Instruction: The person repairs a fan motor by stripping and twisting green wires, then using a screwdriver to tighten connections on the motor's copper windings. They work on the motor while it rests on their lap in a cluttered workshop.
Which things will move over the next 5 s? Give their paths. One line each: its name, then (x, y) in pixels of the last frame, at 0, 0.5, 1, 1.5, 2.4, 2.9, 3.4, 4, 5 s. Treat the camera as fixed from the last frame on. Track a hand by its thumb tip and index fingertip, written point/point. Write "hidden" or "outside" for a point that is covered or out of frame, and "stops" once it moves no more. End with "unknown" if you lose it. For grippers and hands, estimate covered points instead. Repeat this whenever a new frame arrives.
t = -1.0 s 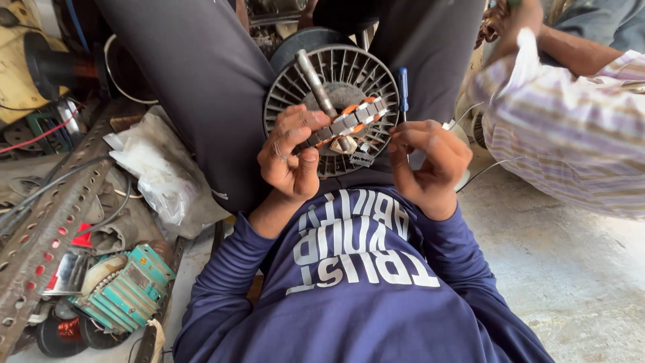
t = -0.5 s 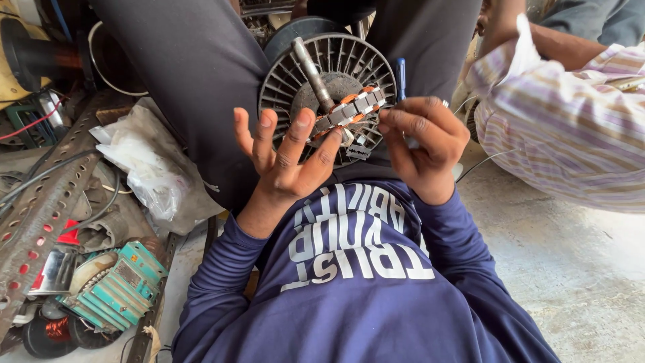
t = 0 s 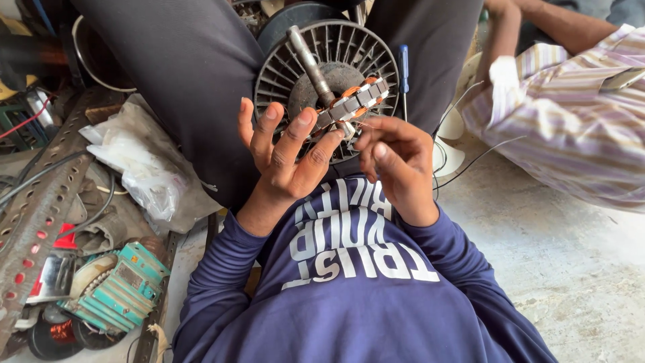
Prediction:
motor stator with copper windings and steel shaft: (339, 109) (341, 114) (344, 115) (350, 118) (346, 117) (340, 123) (337, 124) (340, 120) (345, 110)
left hand: (328, 133)/(337, 133) (345, 143)/(347, 143) (345, 141)/(345, 142) (347, 142)/(343, 143) (349, 134)/(355, 132) (351, 136)/(353, 139) (347, 135)/(350, 133) (349, 135)/(351, 137) (341, 146)/(341, 149)
right hand: (379, 150)/(370, 131) (371, 132)/(364, 125) (367, 141)/(370, 133) (370, 131)/(372, 131) (374, 132)/(379, 124) (374, 129)/(377, 124) (366, 150)/(371, 146) (378, 129)/(383, 127) (377, 134)/(383, 130)

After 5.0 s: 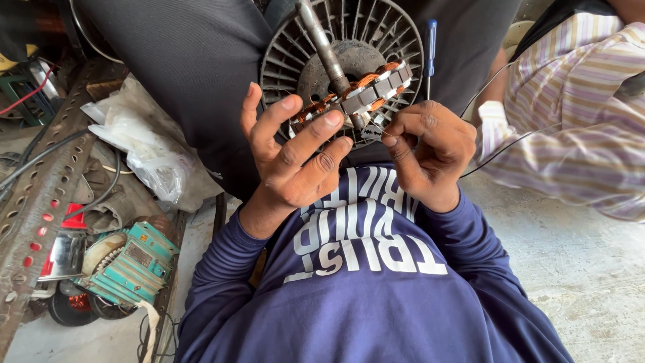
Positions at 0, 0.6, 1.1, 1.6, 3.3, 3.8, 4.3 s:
motor stator with copper windings and steel shaft: (353, 102) (351, 98) (352, 92) (333, 65) (315, 38) stops
left hand: (346, 141)/(346, 143) (350, 143)/(349, 140) (340, 128)/(343, 136) (345, 133)/(345, 138) (357, 129)/(354, 134) (310, 126)/(305, 123) (250, 146)/(225, 129)
right hand: (387, 129)/(393, 126) (392, 121)/(401, 115) (419, 62)/(437, 65) (450, 61)/(471, 42) unknown

